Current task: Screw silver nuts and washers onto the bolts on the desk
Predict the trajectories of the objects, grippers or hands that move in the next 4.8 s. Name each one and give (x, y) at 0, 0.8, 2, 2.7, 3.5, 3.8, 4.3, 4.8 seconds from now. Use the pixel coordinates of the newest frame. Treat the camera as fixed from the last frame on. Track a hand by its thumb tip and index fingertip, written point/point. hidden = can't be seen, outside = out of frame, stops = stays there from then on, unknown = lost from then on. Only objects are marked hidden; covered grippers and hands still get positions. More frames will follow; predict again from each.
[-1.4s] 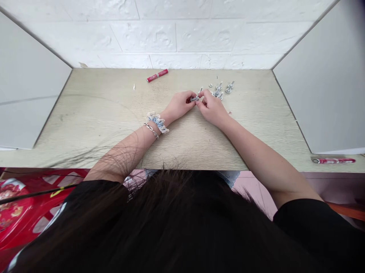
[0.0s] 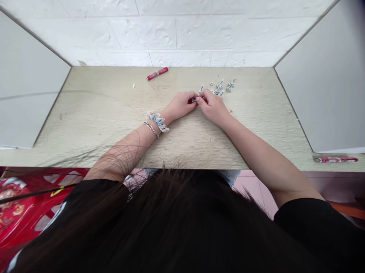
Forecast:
right hand: (196, 97)/(198, 102) (194, 97)/(200, 105) (193, 99)/(197, 105) (195, 92)/(198, 105) (198, 96)/(194, 95) (195, 96)/(194, 96) (197, 92)/(198, 96) (197, 92)/(202, 99)

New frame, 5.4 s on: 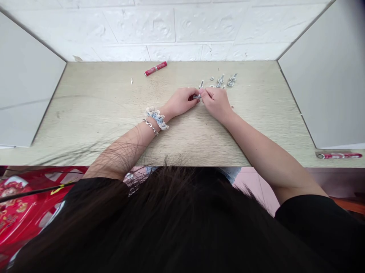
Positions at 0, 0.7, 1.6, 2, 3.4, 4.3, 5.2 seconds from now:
left hand: (195, 100)/(197, 103) (196, 101)/(196, 103) (195, 101)/(195, 104) (195, 100)/(196, 103) (196, 98)/(198, 98) (195, 96)/(198, 94) (196, 98)/(199, 97)
right hand: (196, 87)/(202, 101) (191, 94)/(196, 97) (192, 97)/(197, 98) (193, 98)/(195, 98) (194, 95)/(194, 94) (199, 93)/(194, 93) (198, 95)/(194, 94)

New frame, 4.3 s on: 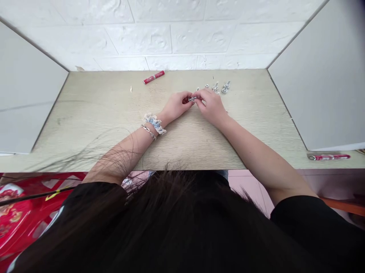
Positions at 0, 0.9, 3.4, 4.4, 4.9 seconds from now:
silver bolt with washer and nut: (192, 99) (193, 99) (183, 99) (185, 94) (188, 93)
left hand: (192, 102)/(194, 100) (192, 104)/(195, 103) (188, 95)/(188, 97) (189, 99)/(191, 98) (188, 100)/(190, 100)

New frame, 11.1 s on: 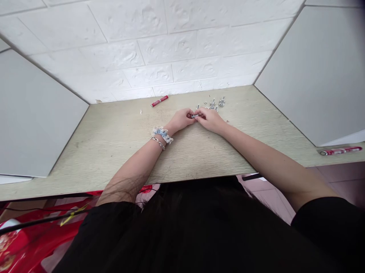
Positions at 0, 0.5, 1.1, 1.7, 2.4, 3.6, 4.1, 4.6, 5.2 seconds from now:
right hand: (196, 118)/(192, 117) (196, 118)/(190, 115) (198, 118)/(191, 116) (199, 118)/(192, 116) (196, 114)/(200, 121) stops

